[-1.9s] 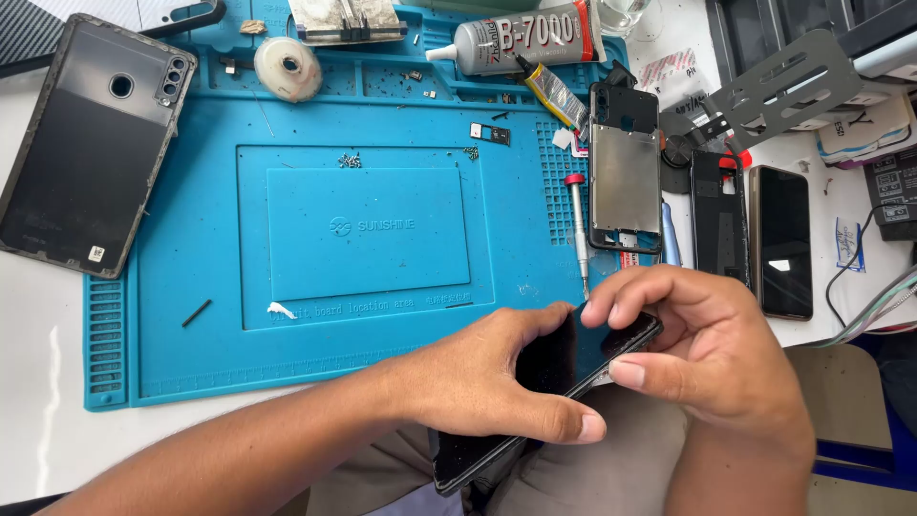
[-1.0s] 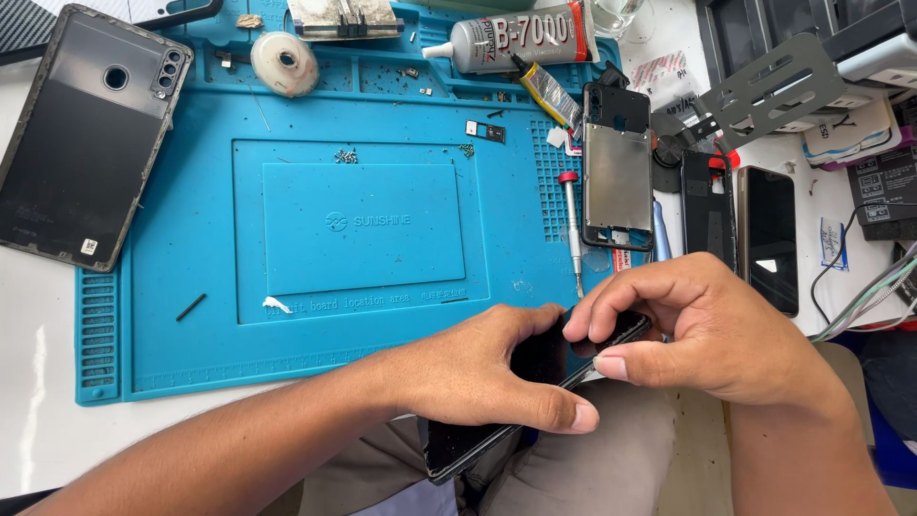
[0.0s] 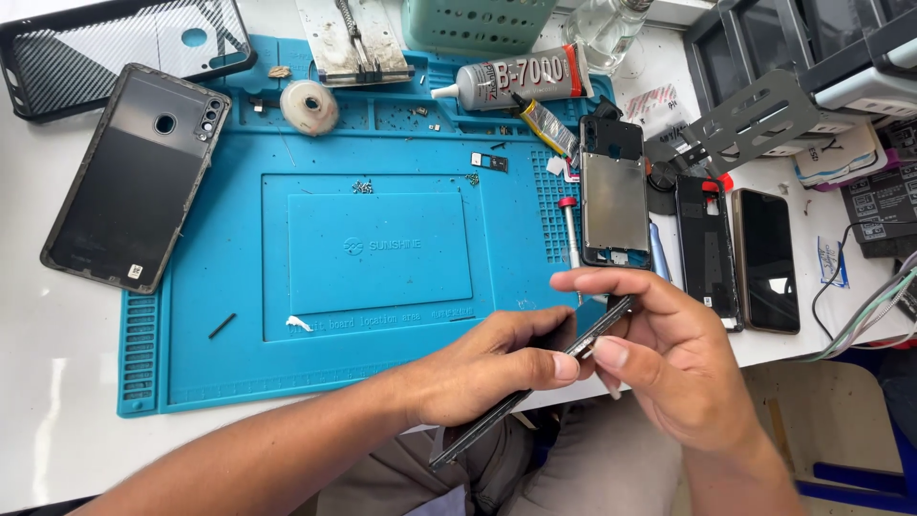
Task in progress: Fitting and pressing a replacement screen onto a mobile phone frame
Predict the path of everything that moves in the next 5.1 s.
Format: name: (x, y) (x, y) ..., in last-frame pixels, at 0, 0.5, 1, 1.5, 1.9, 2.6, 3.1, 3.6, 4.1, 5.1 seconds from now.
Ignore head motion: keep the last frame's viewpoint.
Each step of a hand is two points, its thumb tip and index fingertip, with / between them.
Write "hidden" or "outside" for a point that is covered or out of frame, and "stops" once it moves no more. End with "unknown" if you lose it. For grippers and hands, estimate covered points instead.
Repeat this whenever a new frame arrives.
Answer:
left hand: (574, 362)/(555, 369) (582, 377)/(604, 333) (586, 381)/(606, 328) (586, 386)/(595, 341) (577, 374)/(591, 347) (573, 375)/(578, 356) (578, 391)/(572, 354) (579, 402)/(564, 355) (580, 394)/(569, 351) (581, 389)/(574, 344)
right hand: (604, 345)/(580, 288) (607, 365)/(620, 275) (603, 363)/(621, 281) (599, 365)/(612, 294) (598, 370)/(606, 304) (593, 374)/(602, 298) (598, 382)/(612, 300) (599, 383)/(612, 303) (605, 377)/(619, 314) (607, 370)/(611, 297)

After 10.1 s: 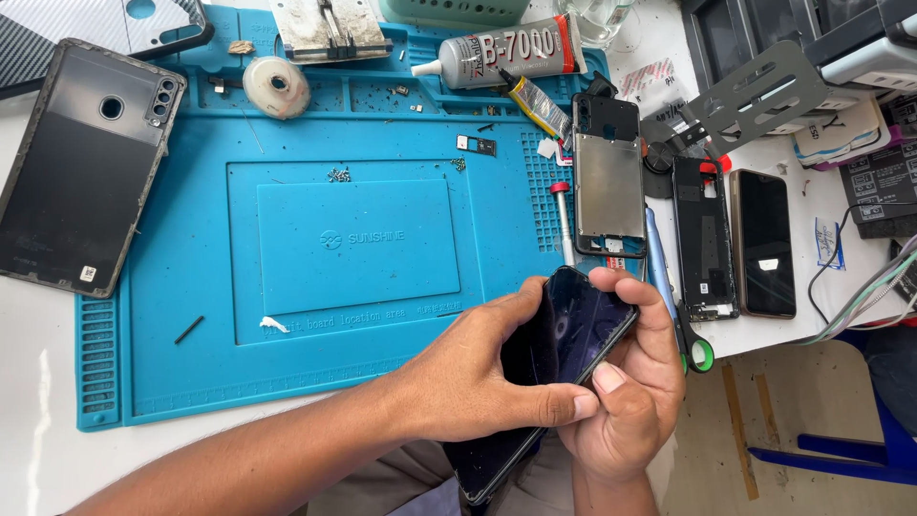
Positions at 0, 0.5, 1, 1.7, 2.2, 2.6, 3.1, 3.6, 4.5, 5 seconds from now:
left hand: (591, 400)/(573, 336) (595, 397)/(575, 335) (590, 384)/(578, 334) (591, 392)/(589, 337) (590, 393)/(588, 339) (591, 394)/(586, 341) (589, 392)/(586, 338) (590, 388)/(574, 341) (560, 364)/(564, 373) (582, 386)/(559, 374)
right hand: (607, 377)/(621, 291) (602, 370)/(616, 289) (600, 358)/(610, 277) (608, 370)/(612, 279) (597, 375)/(611, 278) (597, 378)/(612, 280) (595, 376)/(610, 281) (595, 370)/(605, 277) (596, 367)/(599, 263) (596, 368)/(600, 287)

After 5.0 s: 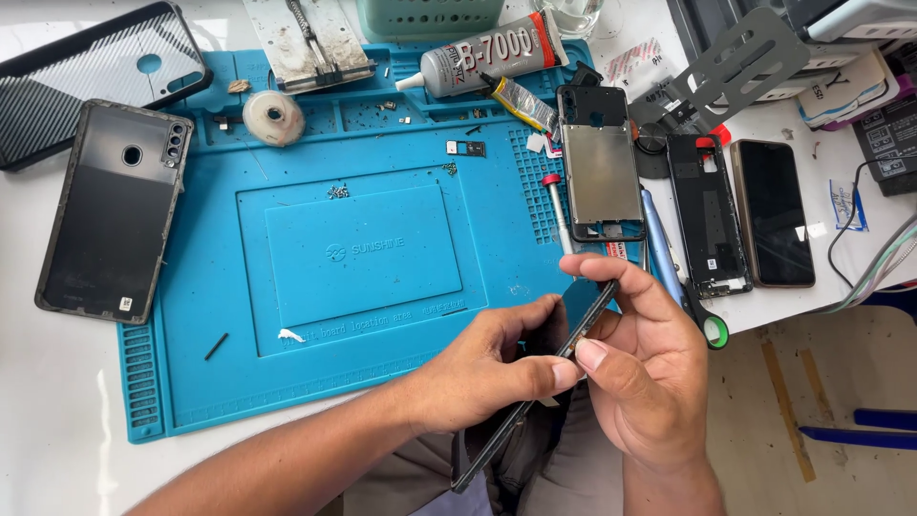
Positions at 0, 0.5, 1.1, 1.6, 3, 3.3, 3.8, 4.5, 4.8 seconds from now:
black phone with screen: (530, 380) (532, 380) (547, 381) (547, 385) (550, 388) (550, 388) (545, 391) (528, 380) (524, 379)
left hand: (575, 367)/(556, 358) (579, 375)/(589, 343) (585, 378)/(594, 329) (588, 387)/(592, 331) (593, 398)/(600, 336) (591, 398)/(598, 333) (594, 386)/(601, 342) (565, 346)/(574, 377) (542, 324)/(564, 377)
right hand: (588, 348)/(588, 270) (591, 350)/(597, 272) (599, 354)/(601, 272) (606, 361)/(607, 279) (605, 366)/(611, 281) (603, 368)/(609, 282) (617, 366)/(611, 272) (610, 354)/(598, 258) (609, 356)/(594, 258)

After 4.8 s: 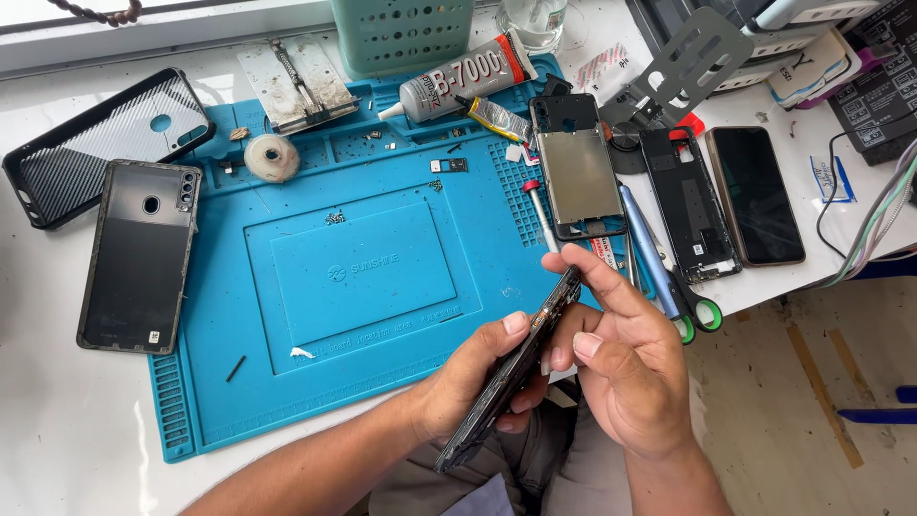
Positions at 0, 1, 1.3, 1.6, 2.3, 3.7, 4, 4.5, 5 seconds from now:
black phone with screen: (512, 370) (509, 385) (504, 380) (503, 376) (514, 392) (514, 393) (508, 386) (502, 383) (470, 322)
left hand: (523, 317)/(552, 366) (530, 346)/(546, 376) (525, 327)/(544, 371) (520, 316)/(543, 360) (543, 331)/(550, 370) (553, 341)/(565, 383) (547, 335)/(571, 382) (544, 335)/(558, 385) (476, 260)/(527, 274)
right hand: (584, 339)/(566, 252) (561, 359)/(551, 270) (560, 350)/(555, 265) (556, 346)/(552, 264) (555, 357)/(563, 288) (566, 353)/(563, 319) (562, 350)/(558, 318) (566, 354)/(552, 314) (630, 234)/(610, 207)

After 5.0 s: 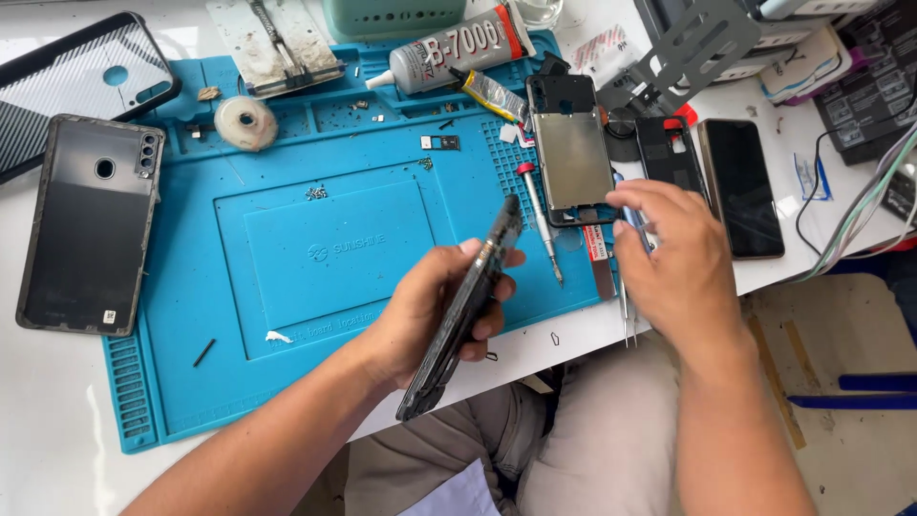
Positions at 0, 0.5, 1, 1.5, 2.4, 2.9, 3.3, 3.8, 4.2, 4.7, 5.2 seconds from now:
black phone with screen: (461, 310) (462, 298) (465, 297) (454, 285) (457, 294) (452, 299) (455, 295) (412, 260) (407, 250) (406, 251) (410, 258)
phone mid-frame with silver plate: (570, 149) (570, 149) (573, 145) (551, 248) (484, 288) (475, 294) (474, 290) (441, 250) (430, 239) (427, 242) (427, 251)
left hand: (472, 245)/(522, 262) (461, 238)/(506, 246) (461, 238)/(506, 242) (440, 225)/(450, 259) (442, 235)/(449, 266) (445, 240)/(451, 263) (471, 259)/(437, 206) (404, 211)/(435, 254) (389, 207)/(425, 234) (385, 213)/(424, 240) (379, 214)/(436, 185)
right hand: (628, 226)/(610, 197) (538, 190)/(580, 146) (544, 188)/(583, 155) (546, 315)/(551, 233) (478, 342)/(479, 271) (466, 350)/(469, 272) (460, 357)/(471, 267) (495, 348)/(504, 276) (483, 361)/(480, 369) (481, 349)/(469, 357) (475, 347)/(455, 334)

